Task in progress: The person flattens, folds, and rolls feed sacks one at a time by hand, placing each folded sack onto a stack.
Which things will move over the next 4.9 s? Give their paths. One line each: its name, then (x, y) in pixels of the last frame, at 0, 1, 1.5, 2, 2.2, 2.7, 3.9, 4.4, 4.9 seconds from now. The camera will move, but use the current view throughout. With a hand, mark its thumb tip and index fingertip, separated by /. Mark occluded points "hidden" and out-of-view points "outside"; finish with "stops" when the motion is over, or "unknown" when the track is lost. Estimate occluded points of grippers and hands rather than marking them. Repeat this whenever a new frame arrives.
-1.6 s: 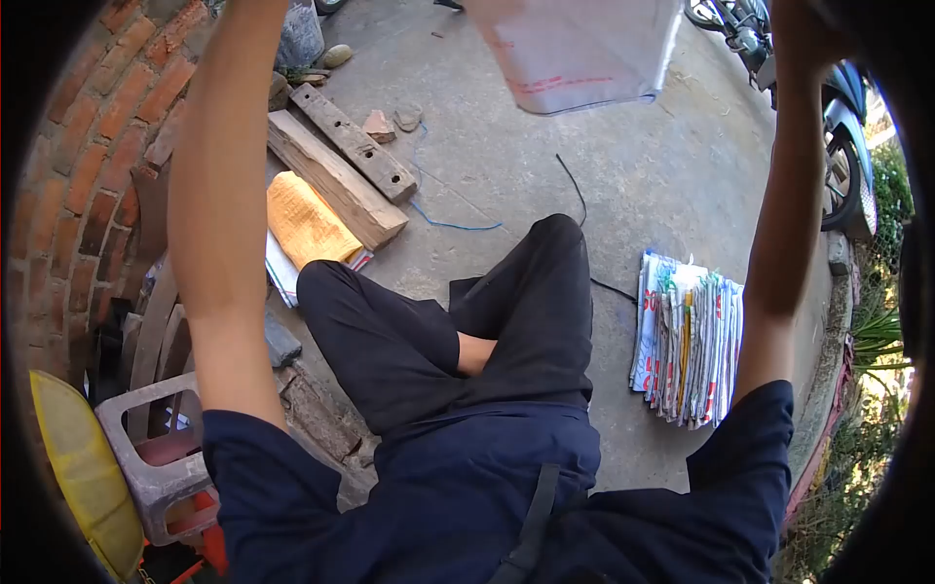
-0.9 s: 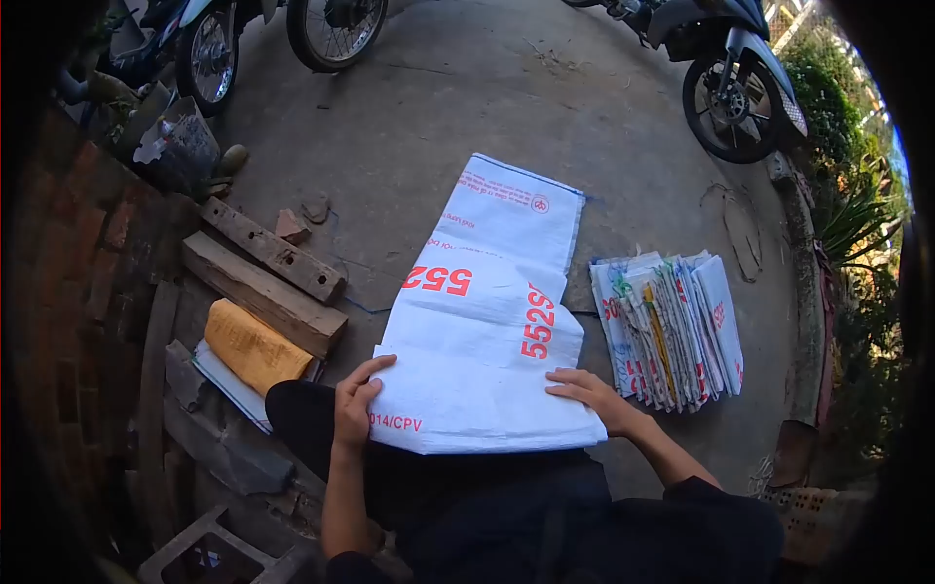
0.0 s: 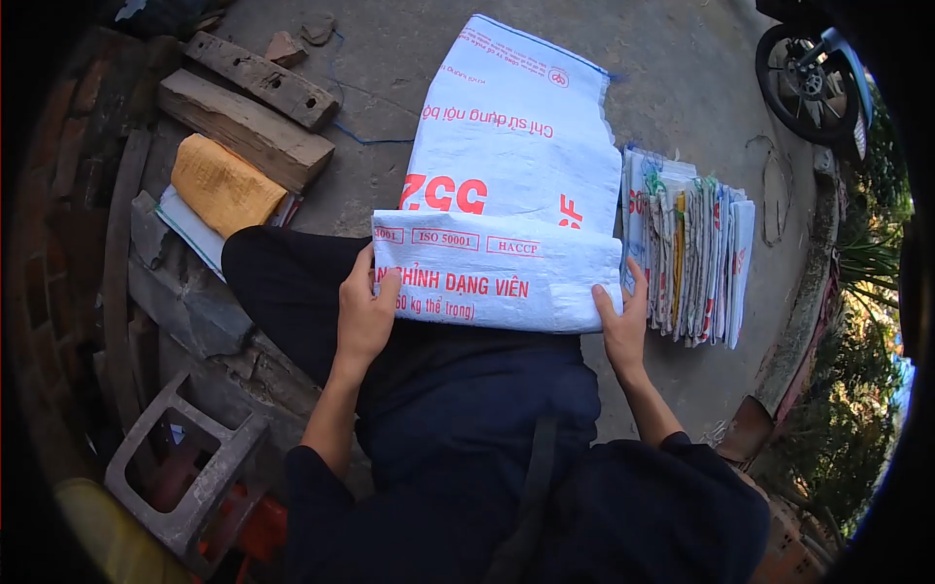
white feed sack with red print: (504, 197) (511, 194) (508, 188) (509, 196) (516, 208) (516, 206) (522, 187) (517, 194) (512, 203)
left hand: (395, 269)/(393, 249) (429, 198)/(405, 193) (418, 218)/(415, 205) (391, 272)/(391, 252) (391, 265)/(393, 271) (427, 206)/(401, 199) (486, 195)/(456, 160) (427, 232)/(412, 205) (395, 270)/(393, 226)
right hand: (603, 286)/(626, 260) (568, 327)/(576, 253) (594, 275)/(608, 252) (613, 283)/(613, 266) (609, 279)/(611, 266) (586, 302)/(604, 262) (540, 258)/(555, 199) (617, 283)/(619, 261) (634, 280)/(626, 261)

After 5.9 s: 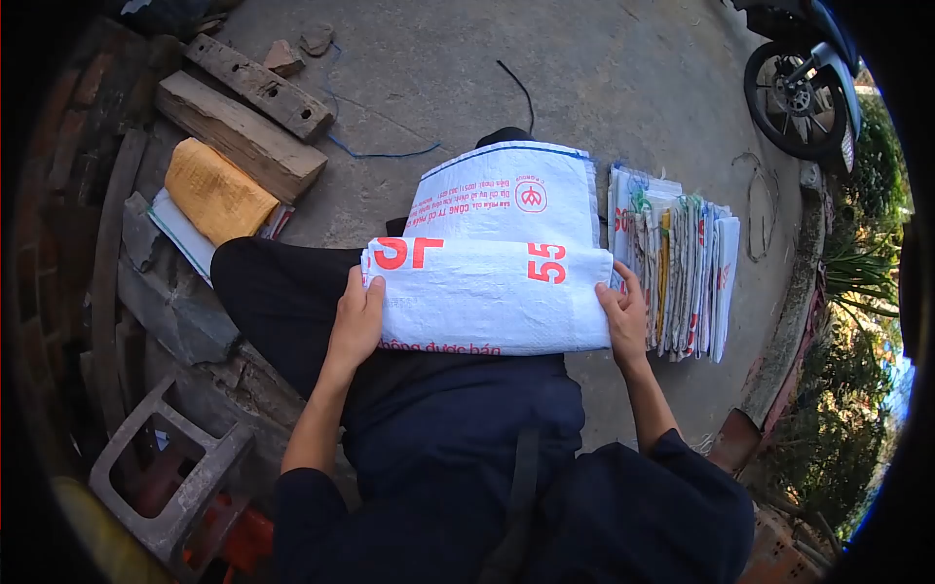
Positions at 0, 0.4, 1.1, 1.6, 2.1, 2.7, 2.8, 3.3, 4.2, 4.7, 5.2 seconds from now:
white feed sack with red print: (494, 255) (497, 258) (395, 66) (403, 121) (401, 118) (399, 114) (403, 120) (398, 139) (416, 127) stops
left hand: (378, 275)/(376, 271) (384, 284)/(378, 289) (249, 111)/(242, 86) (354, 173)/(335, 170) (417, 218)/(398, 165) (381, 189)/(370, 174) (374, 188)/(366, 173) (346, 157)/(293, 143) (359, 163)/(336, 153) (362, 158)/(367, 161) (409, 182)/(407, 155)
right hand: (602, 285)/(610, 264) (597, 279)/(611, 258) (534, 58)/(528, 43) (487, 110)/(492, 88) (421, 179)/(425, 126) (455, 141)/(451, 125) (453, 139)/(450, 124) (443, 158)/(437, 120) (435, 164)/(432, 110) (439, 154)/(438, 105) (438, 146)/(467, 132)

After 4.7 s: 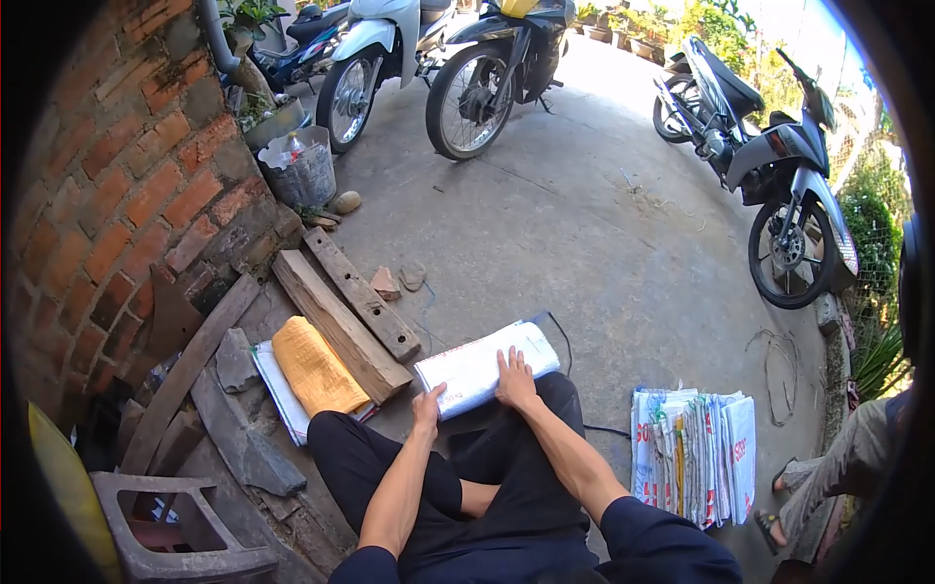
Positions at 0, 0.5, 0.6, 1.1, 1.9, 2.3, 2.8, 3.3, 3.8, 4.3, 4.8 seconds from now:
white feed sack with red print: (485, 366) (489, 365) (492, 365) (483, 376) (286, 356) (304, 367) stops
white feed sack with red print: (742, 456) (742, 456) (742, 456) (742, 456) (742, 456) (742, 456) (742, 456) (742, 456) (742, 456) (739, 455) (715, 418)
left hand: (442, 383)/(444, 386) (478, 406)/(478, 387) (478, 405)/(474, 384) (439, 385)/(448, 381) (290, 388)/(289, 378) (325, 414)/(327, 407) (333, 416)/(337, 421) (307, 397)/(288, 390) (350, 391)/(339, 380) (393, 429)/(381, 407) (389, 430)/(377, 409)
right hand: (499, 388)/(501, 350) (499, 383)/(520, 373) (499, 385)/(503, 373) (485, 393)/(480, 385) (325, 421)/(330, 389) (356, 413)/(365, 388) (368, 417)/(376, 399) (403, 451)/(407, 438) (491, 478)/(487, 445) (728, 464)/(742, 458) (741, 406)/(742, 414)

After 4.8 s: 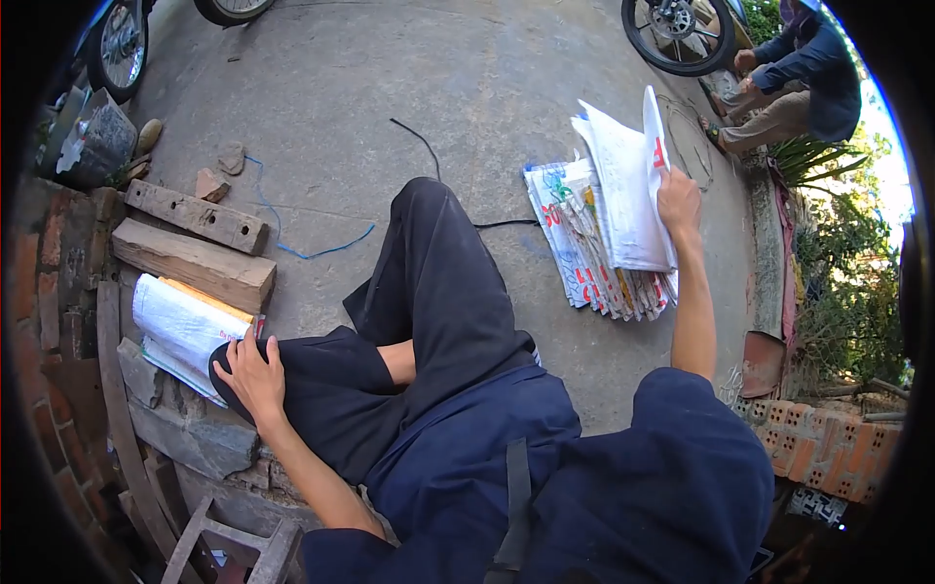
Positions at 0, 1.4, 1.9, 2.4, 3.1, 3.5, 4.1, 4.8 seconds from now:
white feed sack with red print: (636, 187) (266, 293) (291, 317) (341, 299) (344, 359) (401, 312) (384, 255) (337, 227)
left hand: (270, 342)/(248, 328) (232, 230)/(258, 195) (306, 274)/(302, 265) (323, 282)/(315, 254) (441, 443)/(463, 420) (348, 302)/(323, 309) (313, 252)/(309, 245) (404, 234)/(384, 206)
right hand: (665, 171)/(668, 181) (480, 327)/(463, 289) (483, 343)/(453, 329) (458, 161)/(461, 151) (619, 283)/(547, 233) (508, 228)/(503, 226) (421, 149)/(412, 126) (476, 209)/(476, 145)

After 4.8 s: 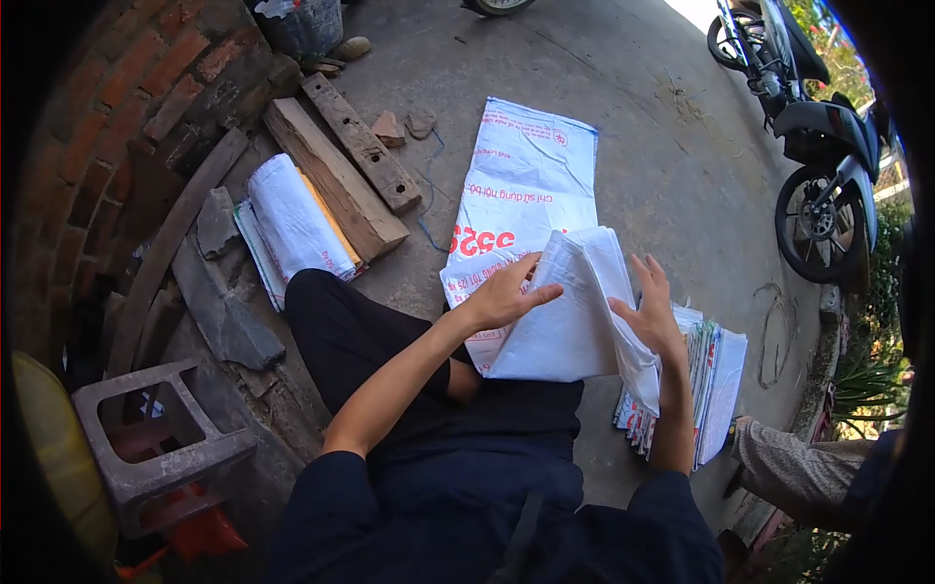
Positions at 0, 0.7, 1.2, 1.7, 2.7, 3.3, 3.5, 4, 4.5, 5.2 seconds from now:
white feed sack with red print: (538, 255) (517, 294) (525, 293) (513, 313) (507, 319) (441, 285) (453, 313) (437, 330) (416, 321) (441, 311)
left hand: (561, 291)/(550, 257) (545, 458)/(559, 410) (557, 474)/(571, 420) (544, 348)/(546, 318) (528, 295)/(531, 300) (279, 319)/(293, 312) (281, 341)/(295, 334) (278, 350)/(290, 359) (282, 381)/(284, 387) (260, 366)/(263, 357)
right hand: (611, 304)/(639, 256) (613, 387)/(632, 359) (622, 379)/(626, 385) (562, 345)/(550, 343) (564, 344)/(552, 337) (662, 372)/(659, 353) (657, 375)/(647, 357) (600, 261)/(605, 229) (389, 186)/(400, 176) (576, 248)/(601, 224)

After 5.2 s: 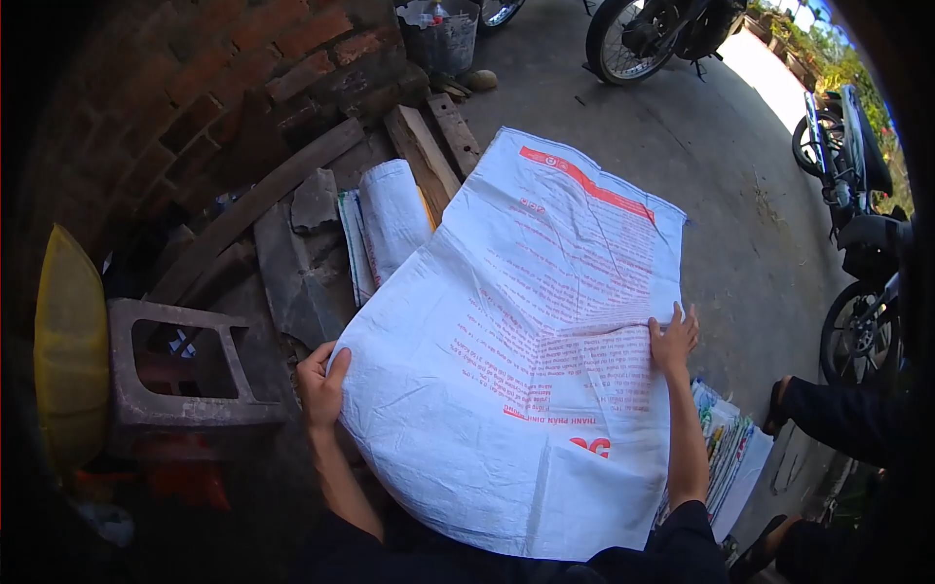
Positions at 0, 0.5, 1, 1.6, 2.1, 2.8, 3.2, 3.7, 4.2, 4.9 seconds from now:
white feed sack with red print: (533, 350) (537, 327) (530, 342) (538, 360) (560, 402) (599, 407) (625, 396) (607, 397) (605, 393) (563, 382)
left hand: (347, 351)/(350, 343) (332, 317)/(341, 315) (351, 372)/(352, 366) (301, 333)/(319, 326) (279, 322)/(293, 312) (716, 520)/(719, 512) (674, 567)/(687, 567) (614, 502)/(647, 484) (518, 436)/(551, 416) (410, 380)/(412, 342)
right hand: (652, 324)/(678, 307) (708, 286)/(718, 274) (643, 425)/(652, 419) (693, 454)/(689, 432) (755, 497)/(749, 481) (653, 578)/(644, 566) (746, 530)/(742, 508) (693, 450)/(673, 436) (651, 461)/(663, 450) (647, 440)/(656, 419)

